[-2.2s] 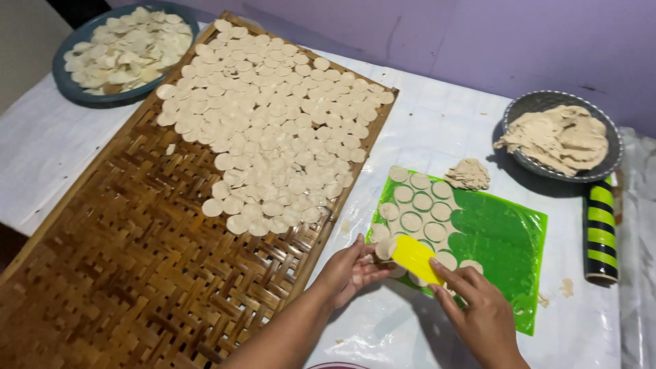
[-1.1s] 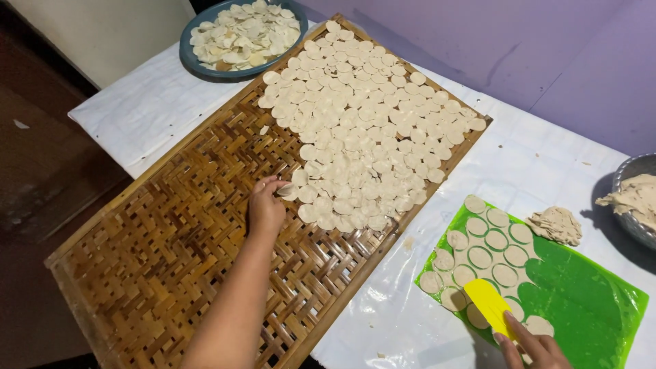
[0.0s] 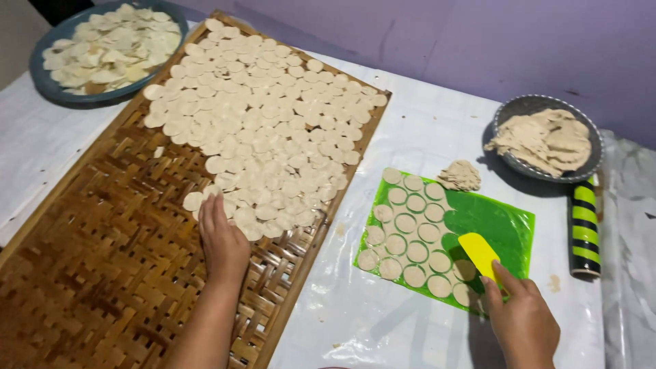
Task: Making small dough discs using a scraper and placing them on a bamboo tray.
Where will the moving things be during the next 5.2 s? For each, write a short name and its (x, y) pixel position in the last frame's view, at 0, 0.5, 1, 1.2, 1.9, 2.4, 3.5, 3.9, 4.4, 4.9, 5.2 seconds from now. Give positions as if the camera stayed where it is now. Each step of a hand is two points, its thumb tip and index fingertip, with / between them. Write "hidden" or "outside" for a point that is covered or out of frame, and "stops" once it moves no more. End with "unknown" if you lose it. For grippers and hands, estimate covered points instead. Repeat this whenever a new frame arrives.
yellow plastic scraper: (480, 254) (466, 242) (475, 258) (455, 254) (465, 215) (467, 188) (460, 232) (459, 226) (399, 242) (385, 265) (394, 268)
small dough disc: (435, 212) (435, 212) (435, 212) (435, 212) (435, 212) (435, 212) (435, 212) (438, 213) (372, 236) (322, 251) (297, 237)
left hand: (230, 223)/(218, 193) (336, 274)/(342, 245) (336, 274)/(343, 246) (336, 273)/(342, 248) (336, 274)/(343, 248) (338, 276)/(345, 248) (338, 275)/(346, 248) (337, 274)/(344, 247) (343, 243)/(362, 247) (327, 256)/(326, 252) (307, 249)/(307, 238)
right hand: (486, 282)/(496, 265) (467, 265)/(476, 250) (484, 283)/(492, 267) (468, 277)/(473, 261) (468, 238)/(476, 224) (474, 197)/(472, 199) (467, 255)/(477, 235) (463, 248)/(475, 229) (414, 268)/(416, 237) (401, 289)/(403, 263) (409, 294)/(412, 267)

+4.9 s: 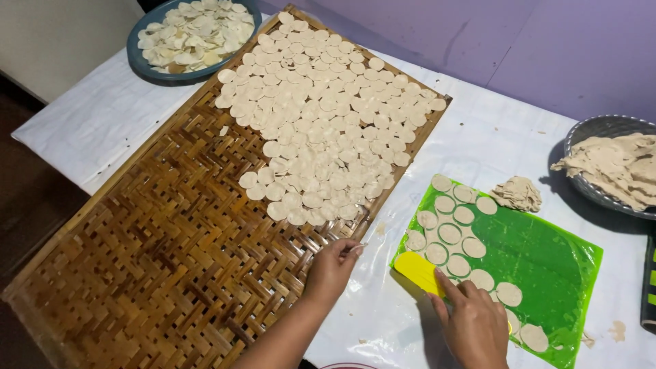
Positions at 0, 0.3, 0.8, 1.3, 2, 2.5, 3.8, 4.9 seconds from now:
yellow plastic scraper: (419, 272) (428, 277) (433, 280) (487, 255) (500, 222) (455, 224) (428, 272) (508, 279)
small dough disc: (357, 247) (335, 230) (338, 224) (338, 224) (338, 224) (338, 224) hidden hidden
small dough disc: (487, 205) (487, 205) (487, 205) (487, 205) (482, 204) (440, 205) (322, 232) (327, 227)
left hand: (360, 253)/(359, 250) (342, 243)/(343, 233) (318, 245)/(332, 219) (332, 245)/(335, 212) (348, 256)/(356, 224) (364, 243)/(367, 224) (321, 231)/(324, 224) (333, 239)/(334, 230)
right hand: (433, 299)/(439, 273) (441, 306)/(447, 279) (445, 308)/(454, 282) (491, 281)/(504, 263) (505, 242)/(514, 227) (466, 253)/(471, 233) (443, 301)/(445, 278) (514, 308)/(527, 290)

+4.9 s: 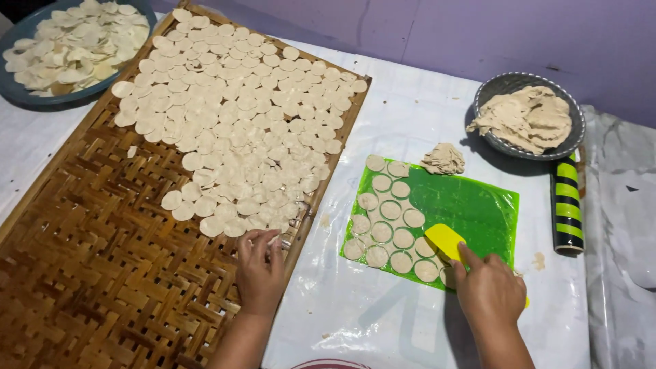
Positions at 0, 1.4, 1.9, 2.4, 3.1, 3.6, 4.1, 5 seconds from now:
yellow plastic scraper: (447, 242) (366, 260) (374, 261) (378, 260) (431, 213) (421, 201) (405, 195) (355, 256)
small dough disc: (414, 217) (307, 257) (237, 242) (241, 242) (221, 238) stops
small dough disc: (401, 190) (401, 190) (401, 190) (401, 190) (401, 190) (401, 190) (387, 188) (259, 259)
left hand: (278, 243)/(278, 233) (310, 261)/(312, 255) (251, 250)/(247, 236) (252, 252)/(245, 234) (281, 258)/(266, 232) (307, 273)/(300, 245) (306, 257)/(300, 235) (258, 272)/(256, 260)
right hand: (455, 266)/(463, 248) (386, 285)/(382, 258) (392, 285)/(390, 261) (396, 286)/(395, 261) (439, 236)/(446, 218) (430, 217)/(433, 208) (414, 217)/(418, 198) (375, 276)/(369, 252)

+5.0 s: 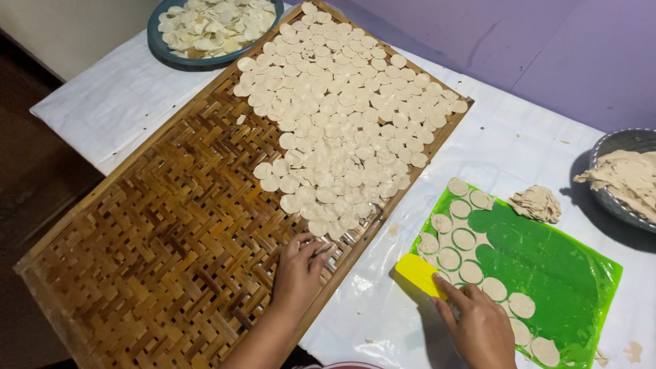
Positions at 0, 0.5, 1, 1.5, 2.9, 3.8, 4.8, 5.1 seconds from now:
yellow plastic scraper: (421, 275) (426, 279) (428, 282) (519, 320) outside outside (488, 335) (483, 335)
small dough disc: (322, 247) (297, 224) (304, 223) stops
small dough disc: (545, 352) (545, 352) (545, 352) (545, 352) outside outside (497, 335) (488, 335)
left hand: (322, 259)/(322, 248) (292, 242)/(298, 218) (290, 241)/(275, 210) (377, 280)/(384, 251) (407, 299)/(417, 279) (398, 282)/(407, 267) (462, 316)/(464, 306) (459, 314)/(457, 307)
right hand: (437, 302)/(437, 276) (441, 307)/(444, 284) (443, 313)/(447, 288) (522, 356)/(537, 334) outside outside outside/(506, 343) outside/(501, 345)

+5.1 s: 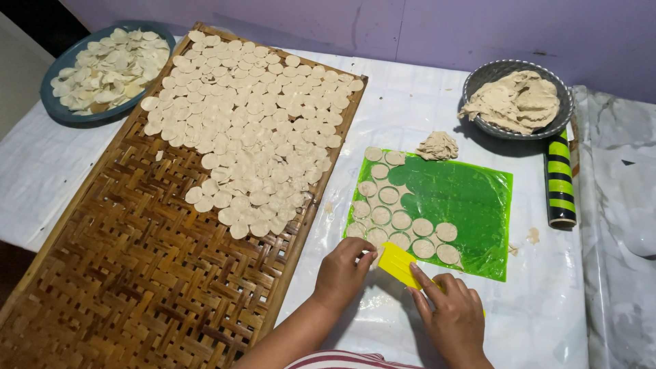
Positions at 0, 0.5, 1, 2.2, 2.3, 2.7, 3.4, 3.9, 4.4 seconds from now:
yellow plastic scraper: (400, 264) (393, 265) (385, 264) (393, 265) (394, 265) (396, 267) (484, 279) (486, 258) (471, 249)
small dough disc: (376, 255) (367, 253) (356, 256) (293, 201) stops
left hand: (374, 254)/(371, 249) (359, 246)/(359, 245) (346, 252)/(354, 247) (291, 216)/(288, 196) (290, 215)/(287, 196) (288, 213)/(287, 196) (337, 251)/(342, 228) (350, 266)/(357, 246) (348, 266)/(357, 247)
right hand: (412, 293)/(413, 266) (407, 295)/(408, 268) (400, 293)/(400, 265) (408, 291)/(408, 266) (408, 291)/(409, 266) (410, 295)/(411, 269) (491, 309)/(500, 288) (492, 284)/(502, 269) (478, 274)/(486, 256)

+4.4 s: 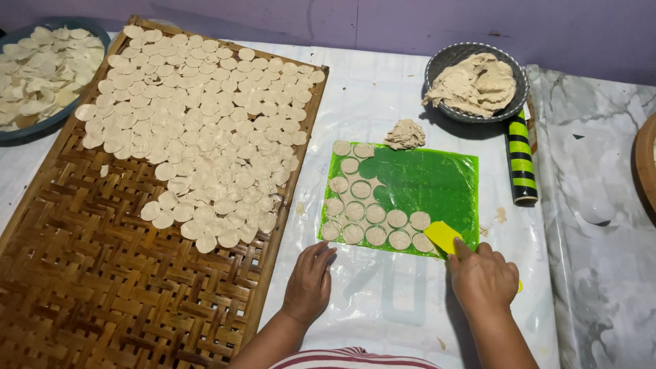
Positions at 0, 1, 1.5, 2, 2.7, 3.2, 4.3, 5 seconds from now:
yellow plastic scraper: (444, 237) (374, 239) (373, 248) (382, 249) (402, 244) (446, 236) (415, 204) (384, 186)
small dough disc: (420, 220) (351, 235) (307, 229) (276, 203) (268, 205) stops
left hand: (326, 269)/(332, 249) (332, 234)/(345, 236) (305, 230)/(305, 226) (274, 203)/(274, 202) (265, 206)/(264, 202) (269, 205)/(244, 182) (334, 260)/(327, 235) (334, 261)/(327, 236)
right hand: (453, 261)/(458, 242) (392, 265)/(390, 241) (387, 271)/(388, 248) (397, 273)/(397, 250) (415, 269)/(417, 248) (455, 262)/(462, 242) (426, 223)/(429, 206) (394, 205)/(397, 186)

